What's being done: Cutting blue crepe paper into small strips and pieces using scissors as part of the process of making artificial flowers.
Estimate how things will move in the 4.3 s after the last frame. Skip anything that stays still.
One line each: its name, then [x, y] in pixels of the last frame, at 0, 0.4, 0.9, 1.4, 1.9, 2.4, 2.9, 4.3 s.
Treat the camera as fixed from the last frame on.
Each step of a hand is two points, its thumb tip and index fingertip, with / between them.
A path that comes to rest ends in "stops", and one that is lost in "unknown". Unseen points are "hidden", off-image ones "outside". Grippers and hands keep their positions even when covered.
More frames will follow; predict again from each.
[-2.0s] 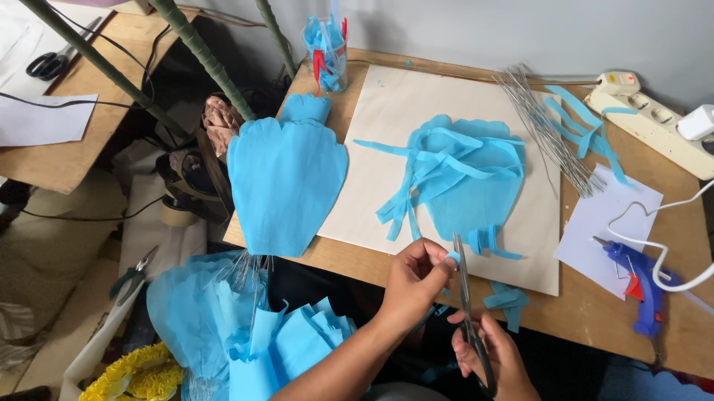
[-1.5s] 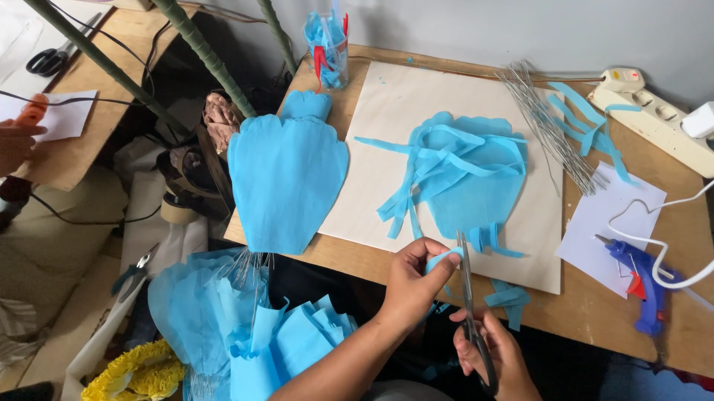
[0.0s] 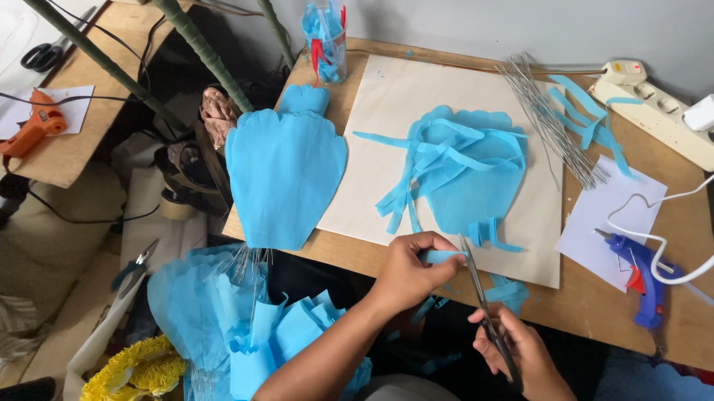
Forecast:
black-handled scissors: [486, 312] [499, 323] [512, 330] [539, 365] [563, 343] [567, 246] [522, 238] [521, 269]
blue crepe paper strip: [443, 257] [443, 262] [442, 267] [430, 57] [439, 130] hidden hidden hidden
blue crepe paper strip: [495, 238] [495, 238] [495, 238] [495, 238] [510, 242] [525, 248] [470, 269] [458, 293]
left hand: [464, 256]/[460, 260] [463, 271]/[461, 272] [466, 285]/[463, 283] [464, 49]/[451, 57] [513, 229]/[483, 213] [521, 231]/[517, 237] [455, 248]/[454, 257] [464, 318]/[472, 274]
right hand: [475, 335]/[472, 321] [491, 354]/[490, 336] [513, 362]/[507, 345] [547, 363]/[533, 382] [572, 345]/[545, 354] [531, 266]/[551, 245] [477, 258]/[496, 235] [479, 296]/[494, 260]

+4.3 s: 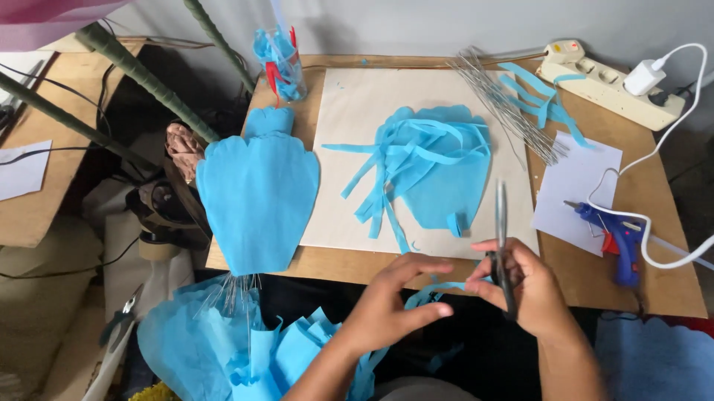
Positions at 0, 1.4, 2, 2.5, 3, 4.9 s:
black-handled scissors: [501, 254] [461, 310] [453, 314] [453, 311] [461, 311] [527, 325]
blue crepe paper strip: [444, 288] [409, 274] [408, 277] [408, 273] [403, 289] hidden
left hand: [450, 312]/[453, 268] [422, 256]/[419, 263] [423, 260]/[418, 267] stops
right hand: [466, 287]/[475, 250] [443, 331]/[439, 292] [434, 336]/[432, 314] [435, 335]/[433, 319] [446, 336]/[446, 320] [525, 354]/[521, 338]

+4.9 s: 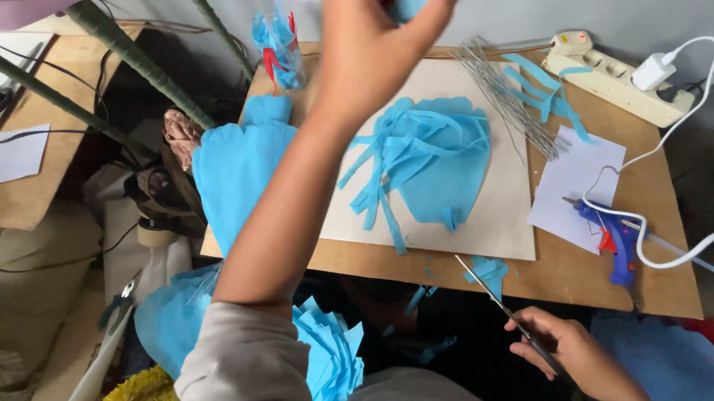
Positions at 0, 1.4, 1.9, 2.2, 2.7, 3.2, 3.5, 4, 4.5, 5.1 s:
black-handled scissors: [515, 321] [489, 218] [492, 222] [492, 222] [492, 222] [492, 222] [492, 222] [492, 222] [496, 232] [480, 278]
blue crepe paper strip: [451, 217] [446, 248] [460, 260] [491, 246] [440, 237] [413, 243] [432, 240] [390, 230] [421, 253] [435, 235]
right hand: [511, 348]/[508, 333] [501, 240]/[505, 225] [477, 243]/[478, 238] [544, 230]/[538, 228] [518, 253]/[515, 238] [533, 288]/[536, 273] [543, 292]/[544, 276] [509, 272]/[513, 254] [505, 266]/[508, 234] [470, 312]/[468, 279]

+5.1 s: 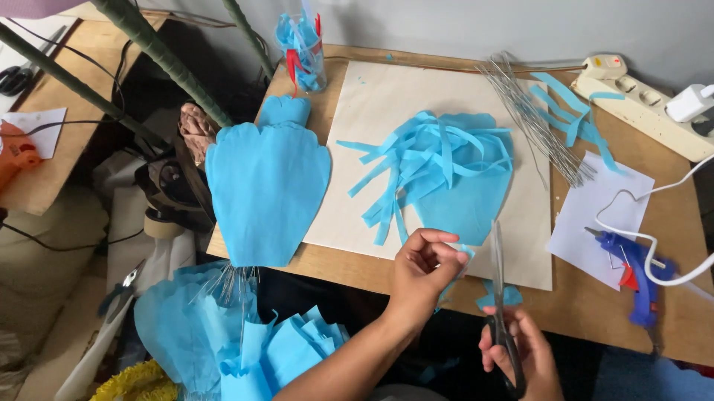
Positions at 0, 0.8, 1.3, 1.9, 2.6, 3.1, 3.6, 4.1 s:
black-handled scissors: [499, 309] [472, 311] [479, 312] [479, 314] [485, 316] [494, 325] [506, 332] [548, 341]
blue crepe paper strip: [457, 262] [454, 252] [450, 259] [450, 261] [439, 280] [425, 284] [436, 281] [380, 245]
left hand: [464, 254]/[457, 241] [457, 251]/[441, 255] [460, 254]/[443, 241] [459, 256]/[439, 247] [459, 265]/[438, 244] [446, 277]/[441, 246] [447, 280]/[446, 249] [421, 210]/[433, 185]
right hand: [488, 345]/[485, 309] [458, 339]/[457, 309] [468, 341]/[466, 314] [469, 341]/[465, 314] [479, 346]/[472, 320] [494, 362]/[485, 330] [509, 369]/[497, 334] [547, 376]/[537, 342]

